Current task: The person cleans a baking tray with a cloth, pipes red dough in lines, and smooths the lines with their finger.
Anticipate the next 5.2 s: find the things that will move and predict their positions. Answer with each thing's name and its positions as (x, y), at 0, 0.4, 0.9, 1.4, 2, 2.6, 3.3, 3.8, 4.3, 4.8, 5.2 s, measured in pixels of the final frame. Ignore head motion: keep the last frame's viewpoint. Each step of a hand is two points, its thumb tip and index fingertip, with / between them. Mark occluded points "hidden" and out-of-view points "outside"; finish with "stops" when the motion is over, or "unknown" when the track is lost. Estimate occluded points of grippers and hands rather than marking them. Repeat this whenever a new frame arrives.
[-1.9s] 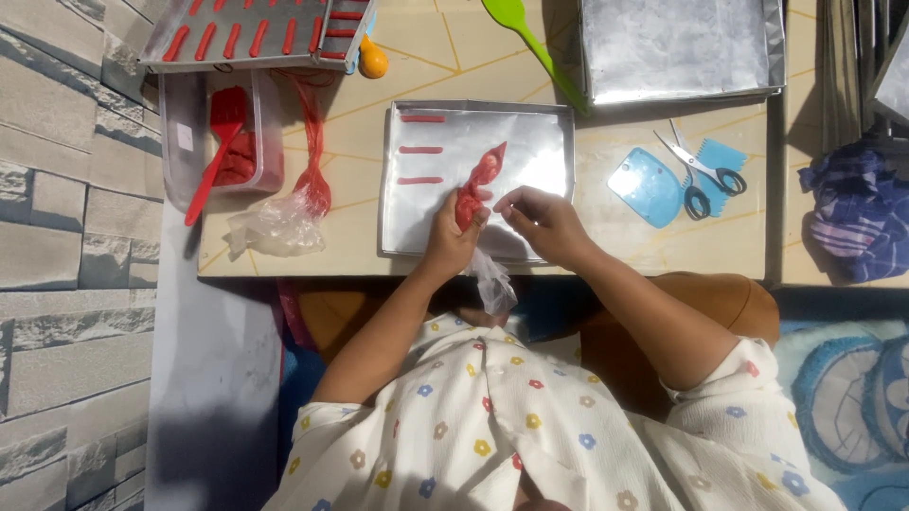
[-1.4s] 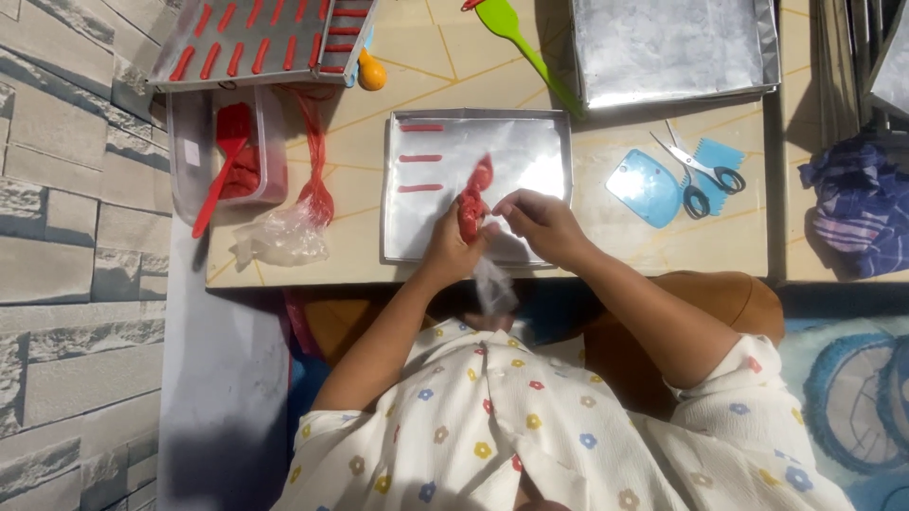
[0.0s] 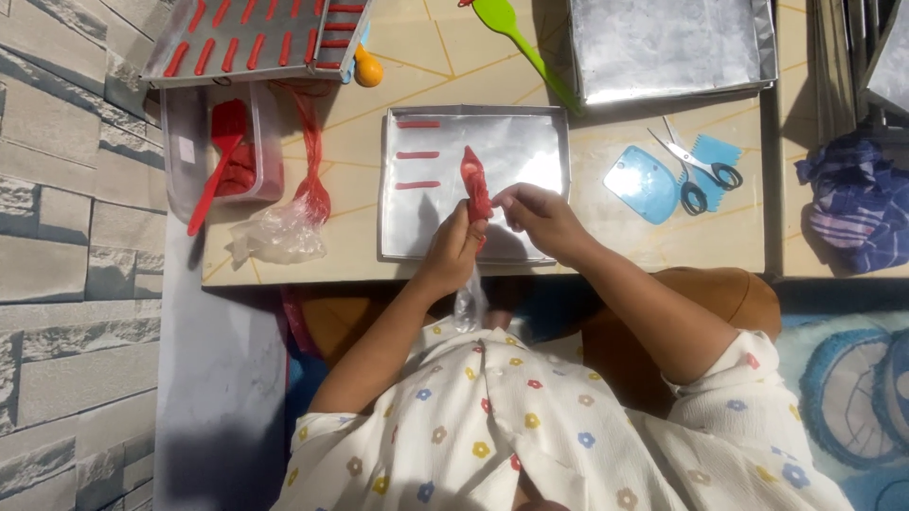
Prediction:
piping bag of red dough: (477, 199) (486, 207) (491, 208) (493, 217) (494, 218) (493, 211) (495, 215) (498, 210) (500, 210) (547, 211) (518, 232)
left hand: (480, 217)/(488, 221) (479, 218)/(488, 235) (482, 222)/(492, 239) (485, 219)/(501, 234) (500, 218)/(501, 240) (490, 214)/(501, 239) (506, 217)/(503, 247) (508, 225)/(509, 252) (512, 245)/(524, 247) (544, 284)/(541, 261) (399, 204)/(418, 202)
right hand: (507, 199)/(494, 206) (483, 219)/(469, 205) (484, 230)/(475, 208) (493, 226)/(476, 204) (497, 221)/(484, 210) (503, 213)/(483, 202) (502, 211)/(483, 211) (497, 214)/(486, 227) (502, 215)/(487, 219) (542, 206)/(525, 195) (496, 219)/(490, 212)

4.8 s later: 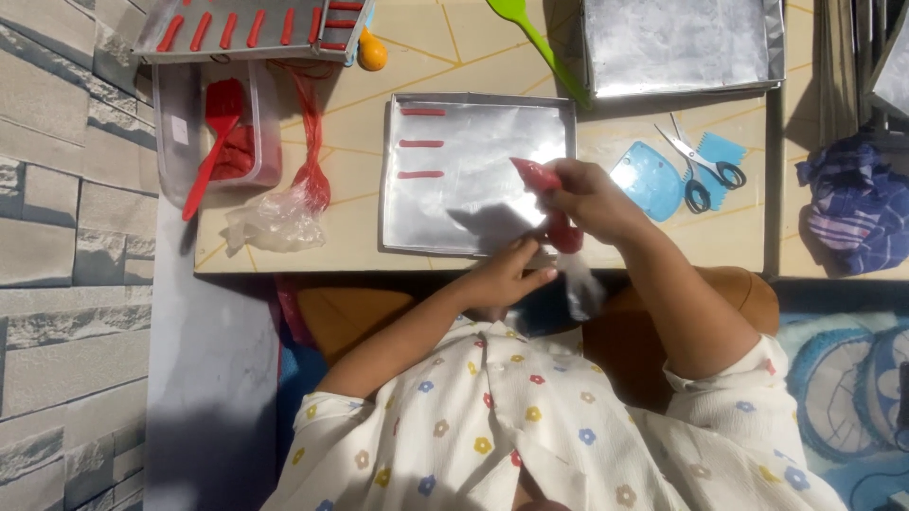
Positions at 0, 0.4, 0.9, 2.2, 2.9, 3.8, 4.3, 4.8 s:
piping bag of red dough: (554, 203) (524, 223) (460, 217) (435, 202) (446, 203) (459, 203) (470, 202) (481, 203)
left hand: (548, 276)/(545, 254) (403, 191)/(423, 190) (383, 157)/(384, 151) (386, 159)/(384, 153) (386, 159)/(385, 153) (386, 159)/(385, 153) (386, 157)/(385, 152) (387, 160)/(381, 145)
right hand: (549, 198)/(532, 186) (502, 210)/(495, 202) (436, 217)/(443, 205) (413, 209)/(424, 199) (433, 209)/(443, 203) (447, 208)/(458, 208) (462, 206)/(471, 205) (465, 208)/(476, 203)

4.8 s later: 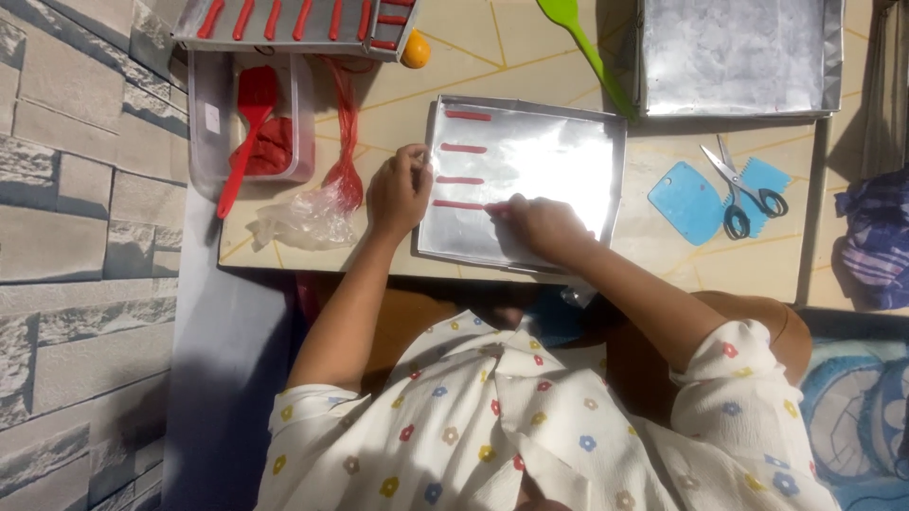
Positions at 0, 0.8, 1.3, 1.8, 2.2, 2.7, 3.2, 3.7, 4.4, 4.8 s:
piping bag of red dough: (520, 219) (481, 228) (477, 224) (483, 224) (491, 226) (505, 227) (516, 229) (522, 229) (556, 204) (563, 143)
left hand: (427, 168)/(421, 152) (428, 155)/(427, 148) (428, 156)/(426, 149) (429, 156)/(428, 150) (428, 157)/(427, 150) (429, 156)/(428, 150) (429, 157)/(428, 150) (429, 157)/(428, 150) (430, 156)/(427, 139) (432, 158)/(435, 130)
right hand: (504, 223)/(515, 218) (452, 232)/(459, 225) (448, 228)/(453, 222) (456, 223)/(462, 223) (463, 224)/(469, 225) (477, 230)/(480, 227) (489, 231)/(491, 228) (498, 234)/(499, 230) (534, 189)/(536, 193) (543, 141)/(545, 133)

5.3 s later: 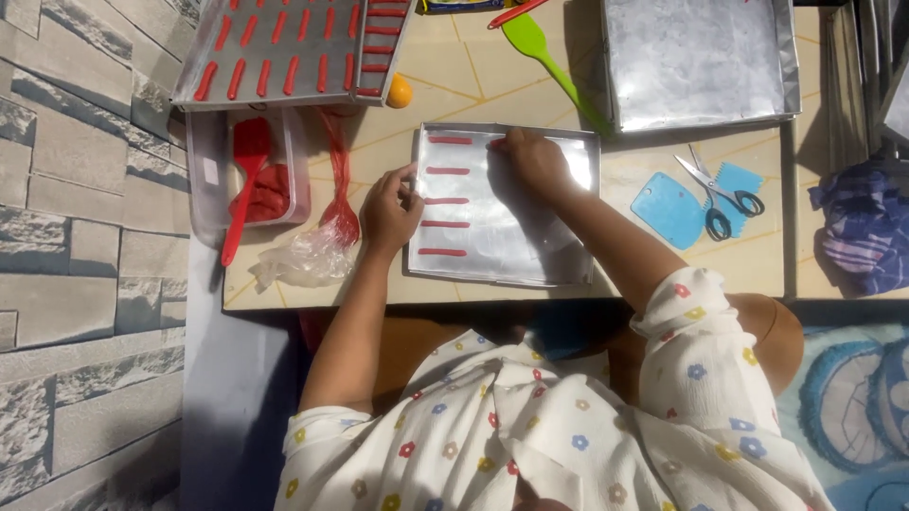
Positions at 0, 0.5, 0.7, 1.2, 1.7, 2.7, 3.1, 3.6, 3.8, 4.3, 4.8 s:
piping bag of red dough: (521, 155) (520, 154) (519, 154) (527, 156) (537, 157) (550, 160) (555, 161) (560, 162) (562, 162) (591, 181) (584, 192)
left hand: (415, 194)/(413, 169) (413, 193)/(411, 171) (413, 193)/(411, 171) (413, 193)/(410, 171) (413, 192)/(410, 170) (413, 193)/(410, 171) (412, 193)/(410, 171) (414, 192)/(411, 170) (414, 193)/(411, 171) (415, 193)/(413, 172) (452, 198)/(461, 175)
right hand: (503, 148)/(512, 148) (493, 146)/(507, 147) (491, 146)/(508, 149) (500, 148)/(516, 152) (513, 151)/(523, 151) (525, 156)/(534, 159) (528, 153)/(538, 157) (528, 152)/(542, 158) (541, 150)/(552, 154) (588, 172)/(589, 151) (574, 206)/(585, 167)

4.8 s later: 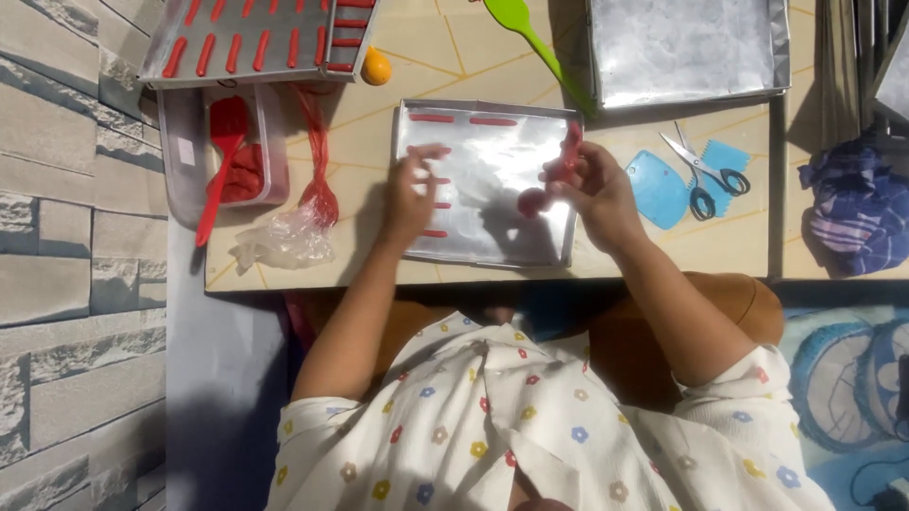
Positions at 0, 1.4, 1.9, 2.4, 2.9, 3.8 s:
piping bag of red dough: (562, 170) (537, 198) (503, 185) (505, 190) (493, 185) (487, 183)
left hand: (431, 178)/(439, 154) (528, 212)/(546, 218) (498, 192)/(510, 214) (520, 203)/(534, 201) (505, 191)/(508, 202) (490, 180)/(494, 179)
right hand: (553, 186)/(564, 145) (534, 191)/(523, 205) (510, 229)/(496, 193) (514, 231)/(506, 195) (498, 222)/(505, 237) (503, 226)/(509, 244)

